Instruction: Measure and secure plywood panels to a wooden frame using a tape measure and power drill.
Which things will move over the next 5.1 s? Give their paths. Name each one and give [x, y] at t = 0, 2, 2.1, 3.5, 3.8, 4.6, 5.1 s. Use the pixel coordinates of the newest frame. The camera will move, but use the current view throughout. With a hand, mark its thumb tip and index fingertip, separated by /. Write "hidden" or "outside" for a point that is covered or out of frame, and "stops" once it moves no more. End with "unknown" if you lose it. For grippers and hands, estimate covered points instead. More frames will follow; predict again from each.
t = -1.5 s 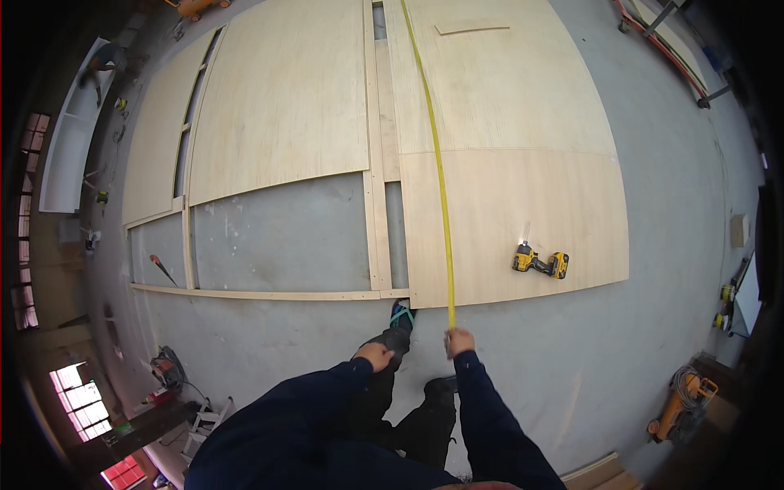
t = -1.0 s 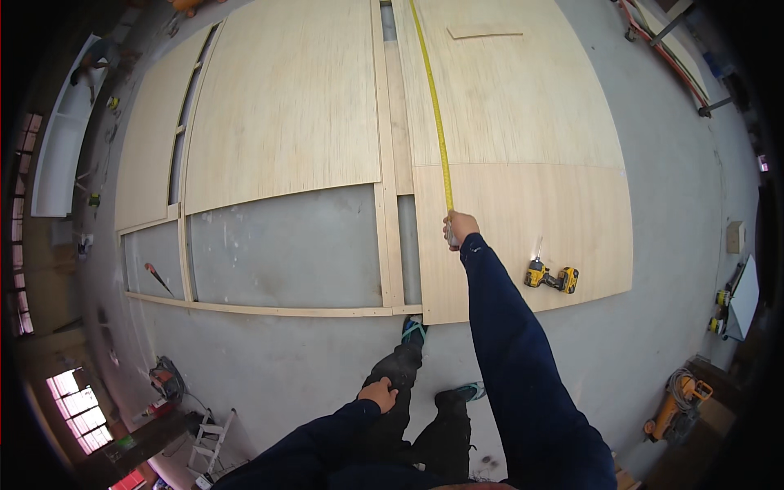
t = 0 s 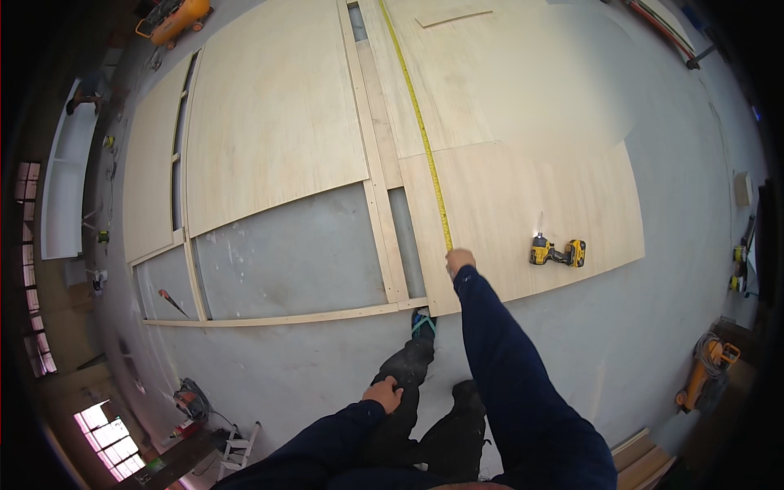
tape measure with yellow blade: [453, 261] [476, 342] [471, 330] [619, 475] [646, 473] [654, 420] [670, 418]
left hand: [401, 389]/[393, 383] [412, 391]/[403, 384] [409, 387]/[399, 380] [561, 261]/[565, 272] [601, 249]/[601, 260] [653, 278]/[653, 286] [652, 228]/[651, 237]
right hand: [450, 260]/[451, 259] [468, 327]/[467, 333] [465, 322]/[464, 327] [597, 476]/[591, 481] [607, 486]/[604, 489] [635, 420]/[629, 426] [640, 427]/[637, 429]

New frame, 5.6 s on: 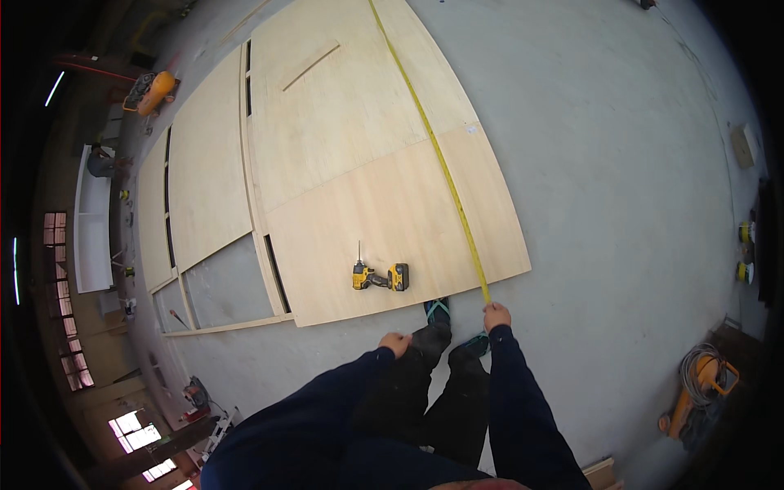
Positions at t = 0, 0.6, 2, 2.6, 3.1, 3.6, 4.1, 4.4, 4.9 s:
tape measure with yellow blade: [491, 314] [498, 293] [489, 308] [493, 316] [502, 330] [462, 297] [436, 270] stops
yellow and black cordless drill: [380, 278] [380, 278] [380, 278] [380, 278] [380, 278] [380, 278] [373, 277] [386, 278] [375, 325]
left hand: [412, 334]/[408, 343] [406, 350]/[402, 357] [421, 383]/[414, 383] [432, 381]/[426, 382] [433, 381]/[428, 383] [400, 379]/[403, 374] [372, 367]/[375, 367] [373, 362]/[376, 364] [362, 358]/[365, 358]
right hand: [490, 306]/[487, 311] [495, 282]/[492, 291] [490, 302]/[490, 306] [489, 310]/[492, 312] [493, 322]/[506, 314] [455, 297]/[468, 286] [388, 285]/[388, 264] [396, 287]/[392, 265] [388, 334]/[387, 321]

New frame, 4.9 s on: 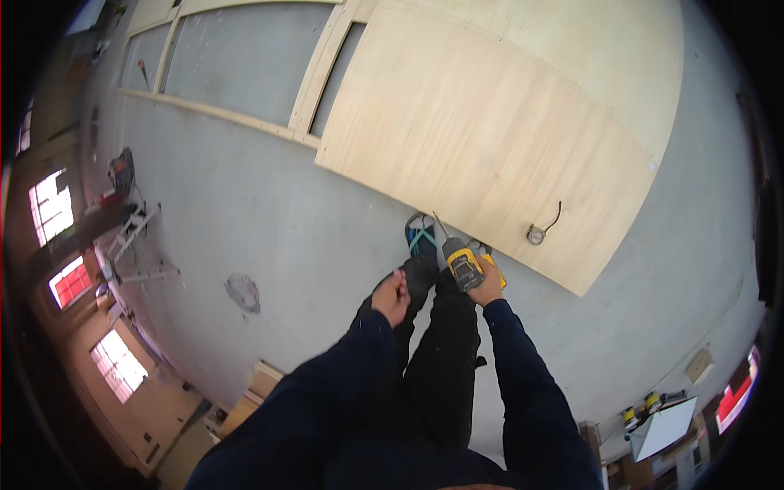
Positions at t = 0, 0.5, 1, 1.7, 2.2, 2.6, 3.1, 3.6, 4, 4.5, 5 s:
yellow and black cordless drill: [470, 266] [471, 316] [472, 300] [453, 264] [465, 270] [468, 250] [466, 238] [463, 237] [466, 235] [467, 235] [462, 221]
small screw: hidden [424, 261] [425, 253] [415, 223] [431, 226] [453, 218] [455, 210] [445, 202] stops
left hand: [400, 272]/[405, 276] [417, 251]/[423, 256] [418, 241]/[426, 248] [407, 216]/[415, 220] [427, 219]/[434, 225] [453, 218]/[459, 219] [454, 212]/[458, 215] [446, 208]/[444, 210] [450, 209]/[445, 214] [459, 211]/[453, 225] [469, 221]/[452, 228]
right hand: [464, 274]/[470, 256] [462, 322]/[466, 306] [465, 310]/[467, 298] [448, 279]/[451, 270] [456, 286]/[460, 278] [465, 266]/[469, 255] [465, 250]/[468, 239] [464, 253]/[469, 237] [468, 251]/[472, 241] [472, 246]/[478, 240] [465, 239]/[474, 234]

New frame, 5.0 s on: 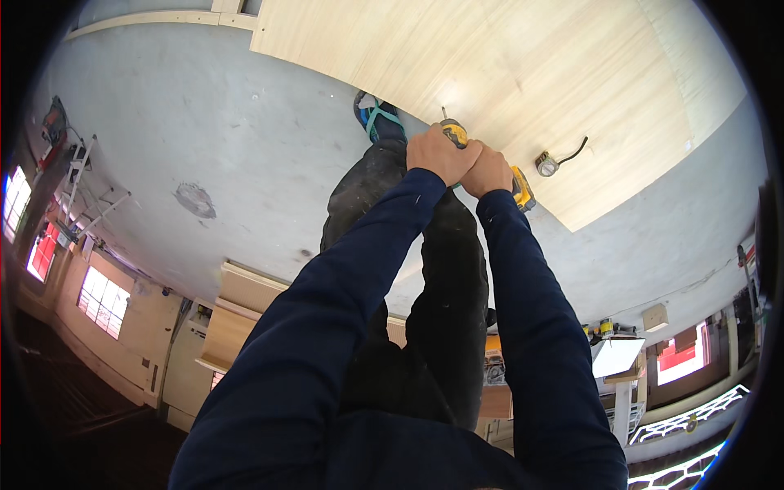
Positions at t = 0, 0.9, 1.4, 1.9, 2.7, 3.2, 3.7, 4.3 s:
yellow and black cordless drill: [463, 145] [479, 242] [484, 284] [493, 284] [518, 137] hidden hidden hidden
small screw: hidden hidden [454, 193] [460, 189] [456, 34] hidden hidden hidden
left hand: [471, 144]/[445, 146] [422, 192]/[419, 180] [452, 182]/[453, 179] [462, 183]/[463, 174] [452, 19]/[466, 31] outside unknown
right hand: [460, 160]/[472, 154] [475, 252]/[482, 232] [476, 295]/[487, 271] [483, 296]/[491, 276] [506, 151]/[520, 119] outside unknown

